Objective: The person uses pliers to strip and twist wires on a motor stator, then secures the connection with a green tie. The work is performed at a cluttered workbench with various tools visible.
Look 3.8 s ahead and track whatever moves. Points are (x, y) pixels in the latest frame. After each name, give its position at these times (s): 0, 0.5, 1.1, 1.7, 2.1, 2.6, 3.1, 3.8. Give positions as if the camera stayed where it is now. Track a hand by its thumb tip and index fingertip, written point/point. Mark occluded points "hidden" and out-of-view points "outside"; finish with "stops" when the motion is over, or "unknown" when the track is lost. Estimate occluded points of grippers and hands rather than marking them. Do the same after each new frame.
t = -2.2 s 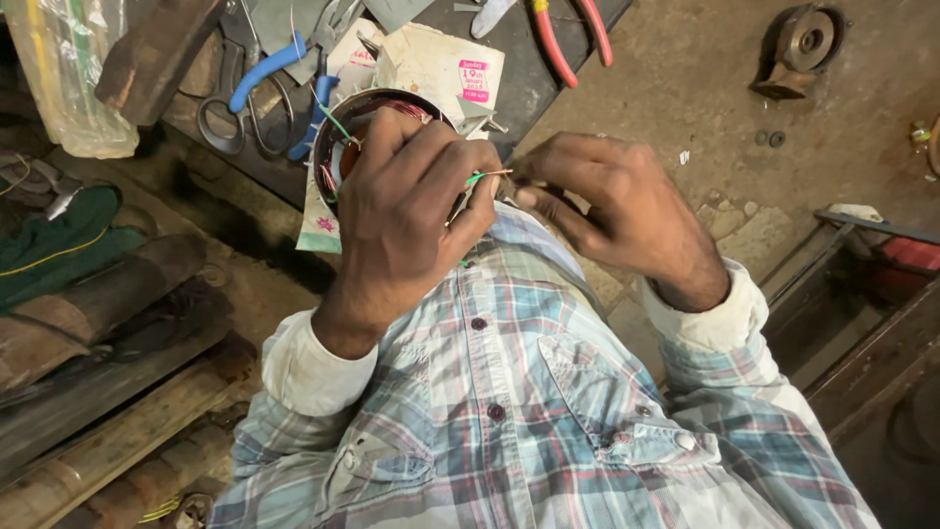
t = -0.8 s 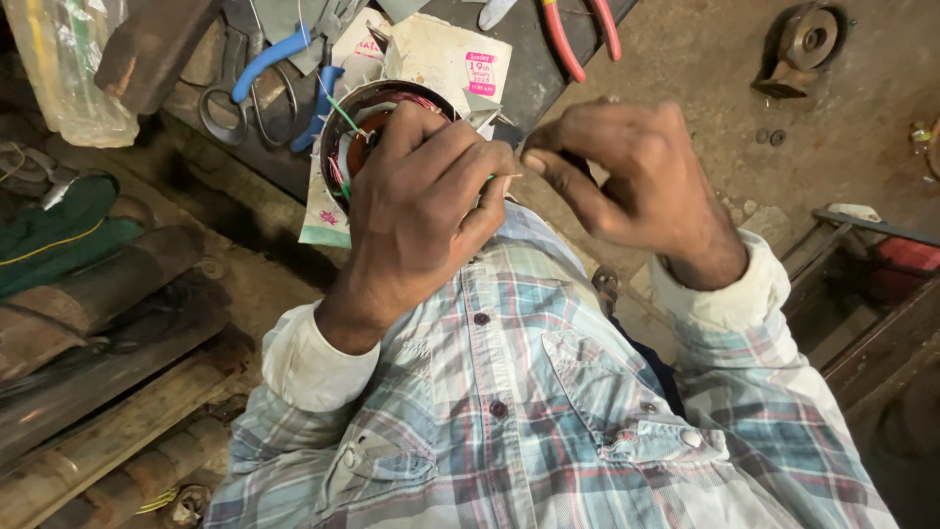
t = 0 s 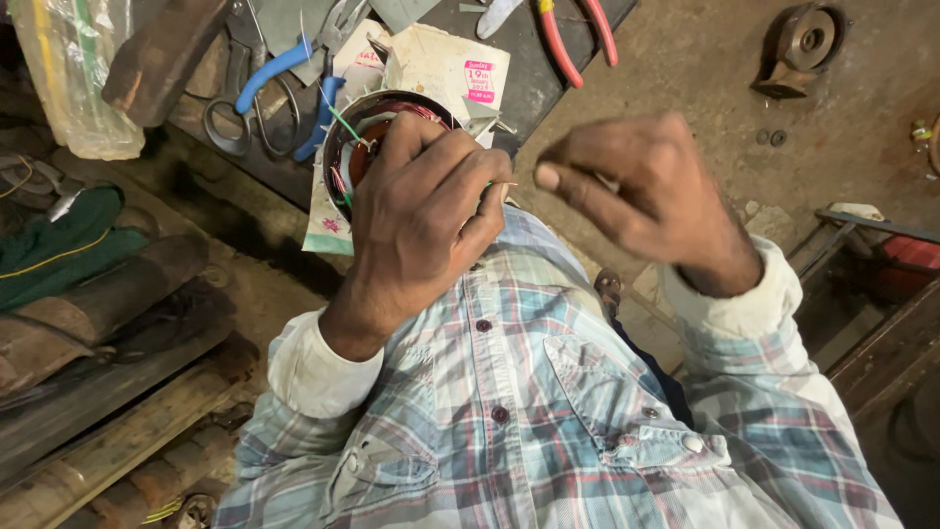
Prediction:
red and yellow combination pliers: (567, 21) (567, 21) (567, 21) (567, 21) (567, 21) (567, 21) outside (612, 142)
blue-handled long-nose pliers: (316, 65) (316, 65) (316, 65) (316, 65) (316, 65) (316, 65) (303, 50) (144, 75)
green lead wire with copper tip: (488, 187) (486, 189) (480, 190) (475, 189) (466, 183) (453, 174) stops
left hand: (501, 184)/(500, 169) (496, 188)/(495, 177) (494, 186)/(493, 177) (492, 187)/(493, 178) (484, 183)/(481, 173) (400, 201)/(382, 169) (278, 67)/(255, 32) (173, 113)/(172, 90)
right hand: (543, 176)/(549, 178) (519, 245)/(533, 245) (502, 196)/(513, 209) (528, 159)/(530, 181) (517, 261)/(517, 281) (559, 54)/(579, 33) outside (640, 183)/(617, 150)

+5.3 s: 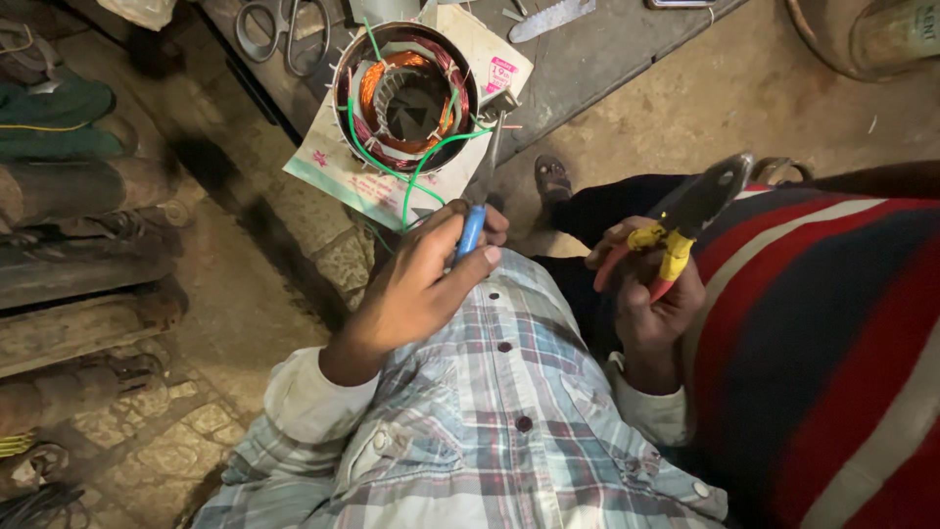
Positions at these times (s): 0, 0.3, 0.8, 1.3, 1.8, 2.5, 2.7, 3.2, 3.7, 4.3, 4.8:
red and yellow combination pliers: (671, 232) (672, 235) (654, 223) (571, 141) (568, 140) (579, 194) (585, 181) (558, 158) (546, 195) (573, 169) (594, 169)
green lead wire with copper tip: (458, 137) (462, 138) (451, 163) (452, 158) (456, 159) (459, 161) (462, 159) (460, 160) (466, 152) stops
left hand: (494, 252)/(495, 226) (497, 244)/(494, 225) (473, 253)/(459, 223) (468, 262)/(479, 233) (479, 261)/(484, 234) (481, 260)/(468, 217) (482, 273)/(463, 218) (481, 258)/(476, 230) (482, 245)/(480, 232) (470, 282)/(466, 207) (484, 276)/(490, 213)
right hand: (640, 294)/(639, 246) (616, 302)/(667, 247) (646, 251)/(635, 230) (581, 190)/(589, 113) (621, 163)/(599, 105) (611, 257)/(575, 243) (632, 232)/(612, 153) (613, 174)/(614, 115) (594, 230)/(552, 274) (619, 213)/(604, 135) (638, 214)/(614, 129)

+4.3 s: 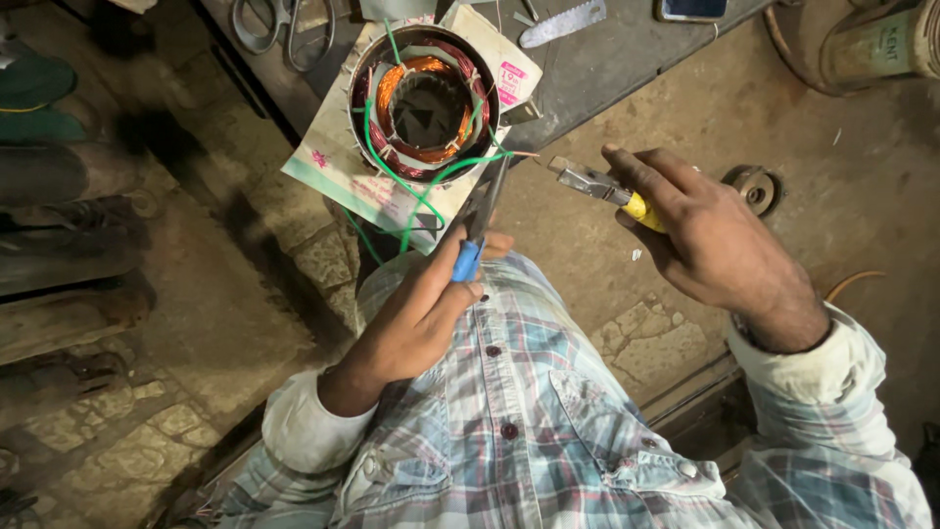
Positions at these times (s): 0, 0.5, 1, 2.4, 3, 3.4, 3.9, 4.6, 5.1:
red and yellow combination pliers: (629, 200) (634, 200) (619, 162) (660, 199) (685, 211) (636, 135) (633, 142) (622, 172) (622, 180)
blue-handled long-nose pliers: (473, 240) (489, 237) (483, 230) (508, 244) (590, 38) stops
green lead wire with copper tip: (476, 160) (481, 158) (471, 155) (474, 159) (474, 159) (519, 146) (530, 155) (516, 167) (539, 152)
left hand: (472, 290)/(471, 215) (486, 284)/(494, 220) (480, 279)/(482, 220) (501, 275)/(498, 223) (495, 229)/(495, 208) (508, 159)/(513, 139) (517, 165)/(515, 157) (508, 173)/(506, 169) (516, 166)/(532, 149)
right hand: (623, 225)/(611, 147) (641, 226)/(622, 141) (651, 144)/(635, 91) (664, 225)/(626, 210) (667, 223)/(665, 186) (678, 122)/(643, 64) (661, 114)/(653, 71) (638, 201)/(633, 192) (614, 211)/(601, 193)

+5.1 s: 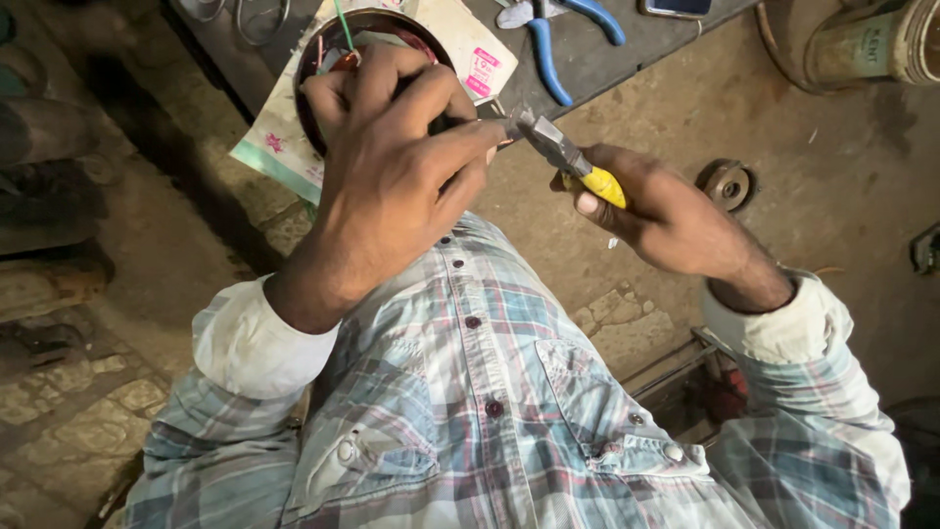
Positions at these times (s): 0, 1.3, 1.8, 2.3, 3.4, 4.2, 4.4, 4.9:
red and yellow combination pliers: (587, 173) (576, 171) (608, 112) (613, 144) (612, 148) (609, 155) (604, 170) (620, 165)
right hand: (578, 204)/(567, 185) (553, 195)/(550, 202) (593, 139)/(598, 94) (645, 134)/(621, 65) (649, 134)/(617, 69) (636, 149)/(621, 80) (606, 211)/(569, 169) (632, 185)/(613, 106)

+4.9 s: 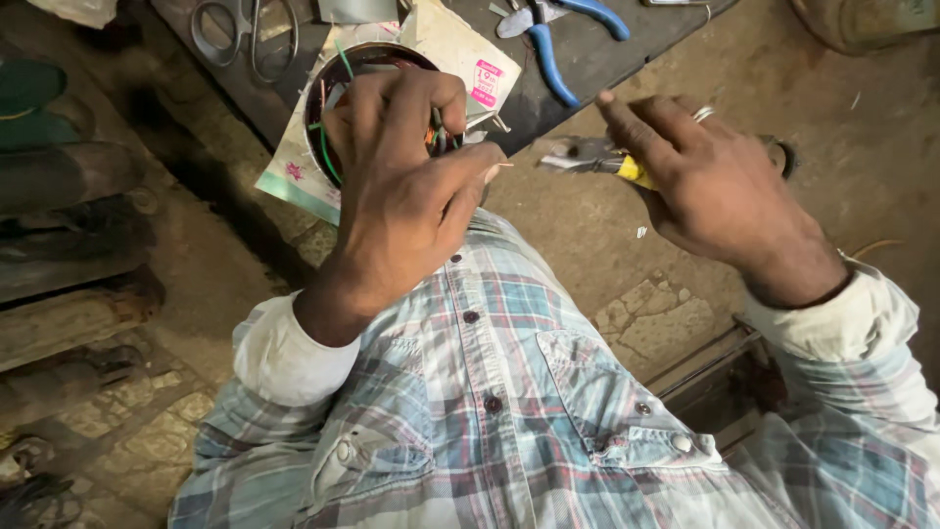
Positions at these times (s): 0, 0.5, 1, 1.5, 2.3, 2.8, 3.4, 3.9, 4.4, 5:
red and yellow combination pliers: (621, 159) (618, 138) (602, 166) (614, 174) (601, 157) (593, 221) (600, 156) (594, 168) (587, 176) (586, 180)
green lead wire with copper tip: (502, 165) (505, 163) (501, 161) (498, 159) (494, 163) (505, 163) (496, 155) (462, 160) (463, 161) (457, 169)
right hand: (635, 178)/(609, 100) (653, 68)/(622, 42) (618, 183)/(594, 112) (606, 209)/(588, 178) (625, 125)/(601, 82) (590, 249)/(550, 244) (640, 152)/(600, 86) (621, 169)/(595, 102) (611, 185)/(585, 110) (610, 182)/(591, 110)

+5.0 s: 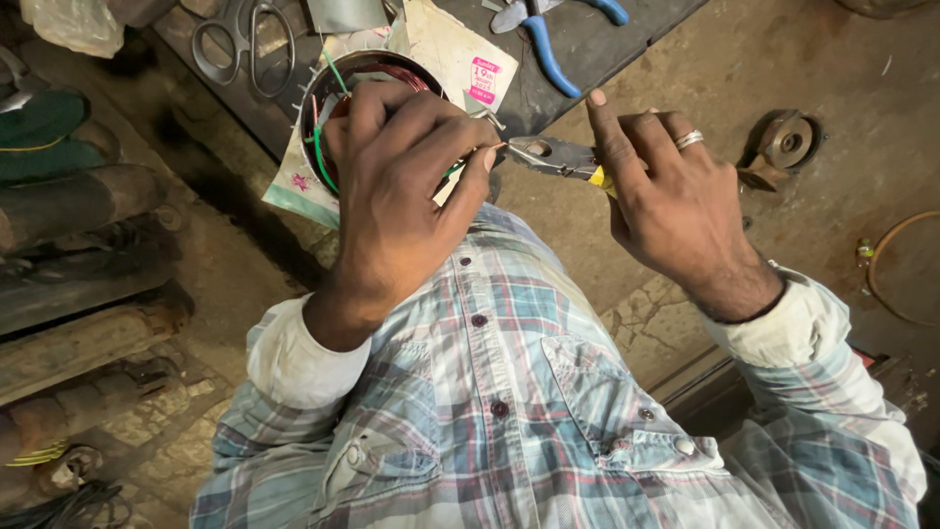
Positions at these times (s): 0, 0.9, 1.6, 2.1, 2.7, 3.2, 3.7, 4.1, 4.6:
red and yellow combination pliers: (596, 168) (590, 169) (610, 162) (614, 157) (610, 175) (620, 142) (619, 127) (610, 130) (599, 197)
green lead wire with copper tip: (461, 163) (495, 152) (499, 146) (508, 160) (505, 169) (510, 165) (509, 158) (464, 160) (492, 161)
left hand: (491, 154)/(489, 144) (489, 154)/(491, 148) (495, 153)/(494, 140) (492, 172)/(491, 160) (494, 192)/(498, 172) (495, 177)/(503, 150) (493, 169)/(505, 152) (496, 160)/(493, 153) (481, 171)/(483, 159)
right hand: (621, 168)/(598, 94) (603, 185)/(575, 111) (629, 180)/(599, 98) (647, 138)/(605, 87) (633, 213)/(598, 193) (672, 129)/(611, 87) (674, 56)/(608, 44) (652, 95)/(607, 55) (613, 226)/(578, 227)

